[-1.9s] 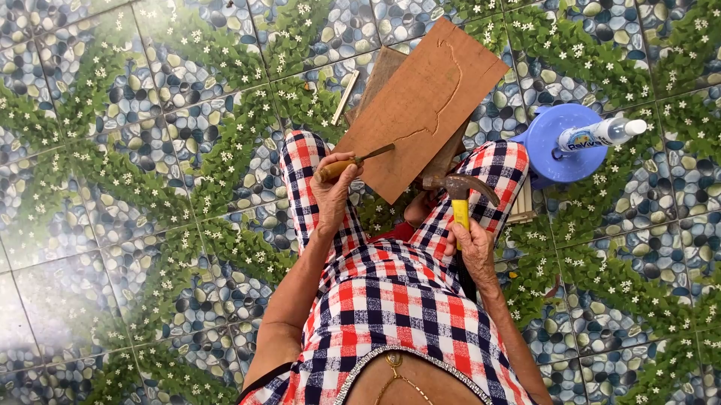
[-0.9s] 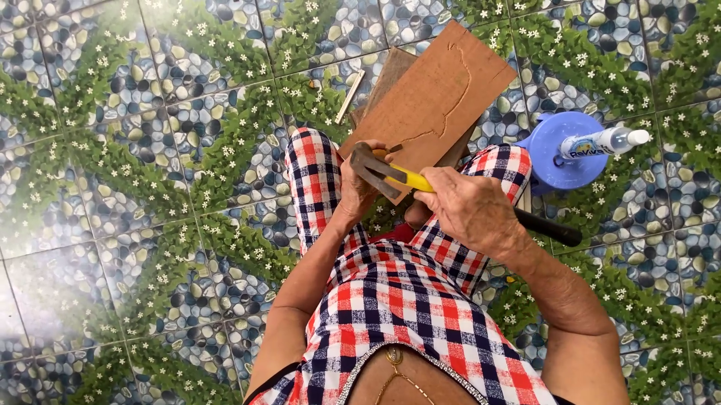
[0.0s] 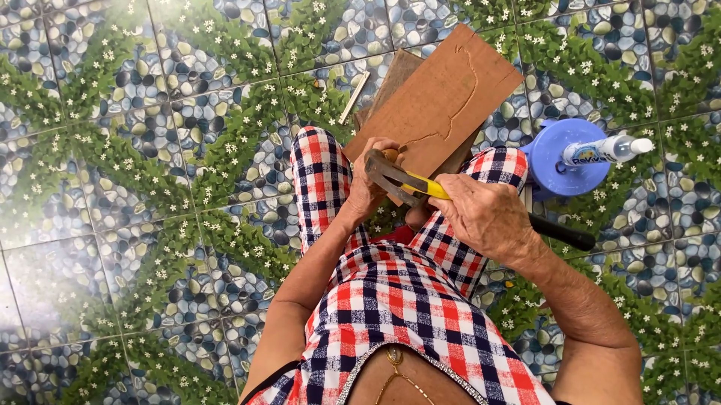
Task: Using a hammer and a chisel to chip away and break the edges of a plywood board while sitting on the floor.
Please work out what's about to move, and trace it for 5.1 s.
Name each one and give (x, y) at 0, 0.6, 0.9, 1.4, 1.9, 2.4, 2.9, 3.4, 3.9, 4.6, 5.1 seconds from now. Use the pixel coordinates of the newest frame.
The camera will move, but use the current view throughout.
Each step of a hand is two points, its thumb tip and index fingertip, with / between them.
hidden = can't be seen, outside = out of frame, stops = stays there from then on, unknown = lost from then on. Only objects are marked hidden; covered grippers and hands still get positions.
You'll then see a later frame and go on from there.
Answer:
claw hammer with yellow and black handle: (435, 189) (445, 195) (444, 191) (446, 201) (448, 195) (448, 193) (488, 155) (479, 155) stops
chisel with wooden handle: (391, 154) (394, 154) (398, 153) (391, 153) (396, 152) (399, 151) (390, 161) (382, 170) (379, 180) (380, 174) (384, 172)
left hand: (405, 154)/(398, 146) (410, 156)/(402, 141) (403, 148)/(399, 143) (412, 155)/(406, 140) (419, 154)/(410, 142) (409, 167)/(415, 151) (400, 162)/(396, 149) (385, 171)/(383, 160) (382, 183)/(377, 172) (388, 176)/(383, 165) (393, 175)/(389, 164)
right hand: (431, 193)/(436, 183) (440, 200)/(442, 186) (441, 195)/(443, 185) (448, 201)/(449, 192) (447, 198)/(447, 187) (450, 199)/(450, 193) (486, 157)/(475, 168) (474, 157)/(467, 170) stops

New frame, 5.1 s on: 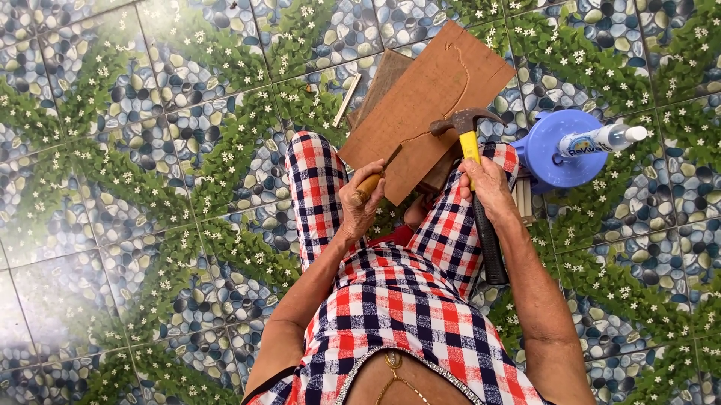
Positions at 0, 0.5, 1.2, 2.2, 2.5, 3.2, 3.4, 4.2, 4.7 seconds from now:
claw hammer with yellow and black handle: (471, 152) (460, 188) (442, 190) (455, 199) (448, 188) (473, 165) stops
chisel with wooden handle: (376, 174) (379, 158) (390, 148) (395, 144) (397, 143) (369, 159) (366, 161) (367, 157) (372, 158)
left hand: (385, 176)/(381, 166) (396, 160)/(395, 145) (396, 156)/(398, 143) (403, 153)/(404, 148) (407, 157)/(406, 151) (376, 153)/(376, 154) (375, 156)/(373, 149) (374, 153)/(373, 146) (380, 155)/(378, 147)
right hand: (467, 157)/(461, 168) (462, 193)/(463, 186) (439, 196)/(446, 185) (456, 206)/(453, 197) (456, 196)/(454, 187) (469, 172)/(462, 181) (464, 173)/(458, 181) stops

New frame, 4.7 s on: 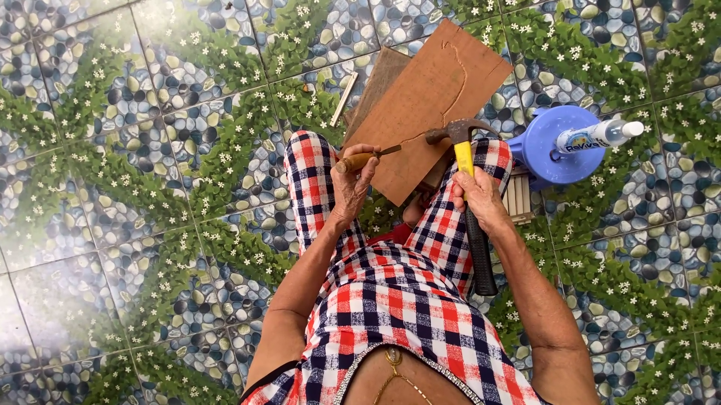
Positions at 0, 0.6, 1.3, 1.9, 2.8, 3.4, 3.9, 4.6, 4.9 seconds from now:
claw hammer with yellow and black handle: (464, 162) (464, 162) (441, 193) (439, 192) (487, 191) (473, 155) (470, 168) stops
chisel with wooden handle: (368, 158) (373, 158) (384, 154) (392, 151) (393, 148) (391, 151) (381, 151) (387, 148) (394, 143)
left hand: (377, 155)/(374, 147) (378, 156)/(375, 148) (386, 160)/(383, 164) (405, 152)/(398, 141) (403, 152)/(394, 147) (407, 153)/(400, 146) (396, 148)/(389, 152) (404, 148)/(396, 147) (412, 145)/(400, 137)
right hand: (459, 170)/(454, 179) (459, 170)/(454, 180) (444, 197)/(444, 185) (436, 196)/(440, 186) (482, 218)/(471, 210) (471, 172)/(464, 178) (467, 178)/(460, 185) (461, 180)/(455, 186) (461, 180)/(455, 186)

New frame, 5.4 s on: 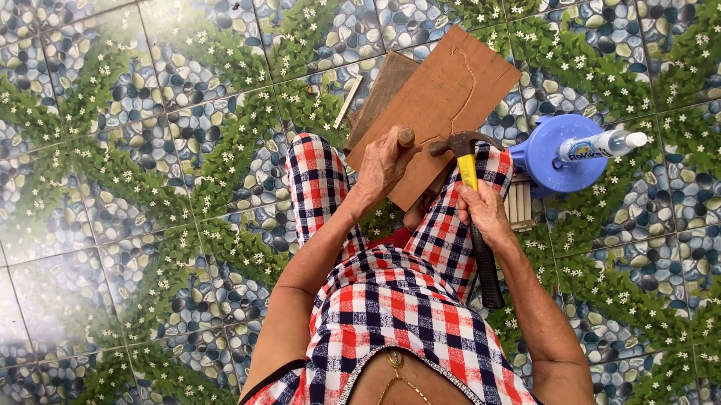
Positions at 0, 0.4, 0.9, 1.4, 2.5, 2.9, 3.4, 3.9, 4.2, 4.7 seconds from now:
claw hammer with yellow and black handle: (467, 173) (472, 166) (483, 175) (490, 172) (488, 174) (489, 182) (491, 190) (513, 182) (498, 183) (494, 182)
chisel with wooden handle: (406, 139) (410, 132) (414, 134) (409, 134) (412, 130) (416, 138) stops
left hand: (420, 146)/(405, 146) (424, 140)/(407, 140) (425, 143)/(410, 142) (421, 141)/(408, 143) (424, 141)/(411, 135) (427, 148)/(416, 139) (429, 149)/(419, 142) (432, 140)/(420, 135) (430, 147)/(417, 142) (432, 148)/(418, 142)
right hand: (463, 185)/(458, 191) (470, 180)/(464, 185) (483, 184)/(482, 178) (486, 189)/(483, 186) (485, 190)/(481, 190) (485, 197)/(483, 187) (487, 203)/(485, 189) (503, 199)/(499, 195) (494, 200)/(491, 198) (492, 199)/(488, 199)

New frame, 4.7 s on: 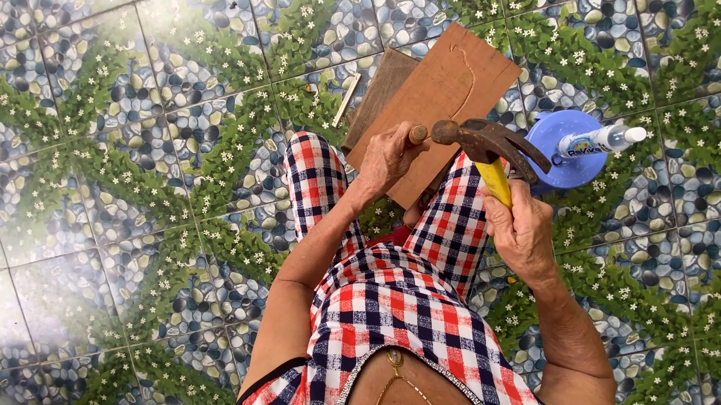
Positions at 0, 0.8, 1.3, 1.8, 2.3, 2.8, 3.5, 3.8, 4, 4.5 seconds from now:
claw hammer with yellow and black handle: (493, 179) (492, 179) (491, 178) (492, 179) (489, 177) (484, 179) (569, 196) (514, 165) (514, 169) (488, 184)
right hand: (491, 196)/(487, 195) (489, 195)/(487, 195) (488, 196)/(486, 194) (489, 195)/(487, 193) (487, 193)/(485, 190) (490, 194)/(491, 191) (536, 204)/(538, 193) (517, 183)/(513, 185) (511, 191)/(500, 191) (487, 201)/(485, 205)

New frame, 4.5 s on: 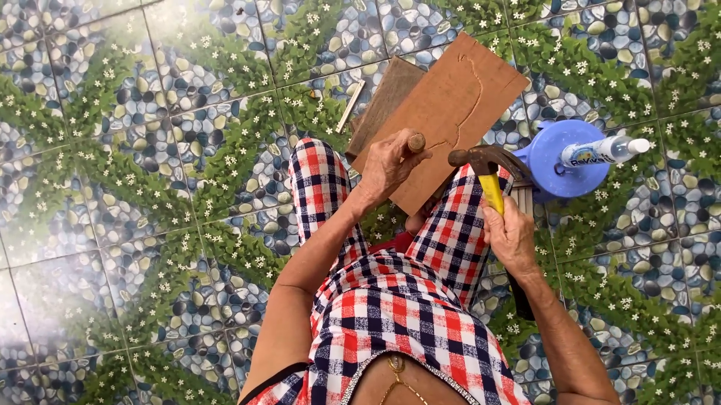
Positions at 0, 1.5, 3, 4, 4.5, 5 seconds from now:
claw hammer with yellow and black handle: (491, 192) (514, 185) (514, 192) (486, 199) (517, 196) (505, 197)
right hand: (490, 209)/(487, 212) (508, 198)/(502, 193) (507, 207)/(502, 200) (488, 213)/(489, 212) (510, 210)/(507, 205) (502, 215)/(502, 204)

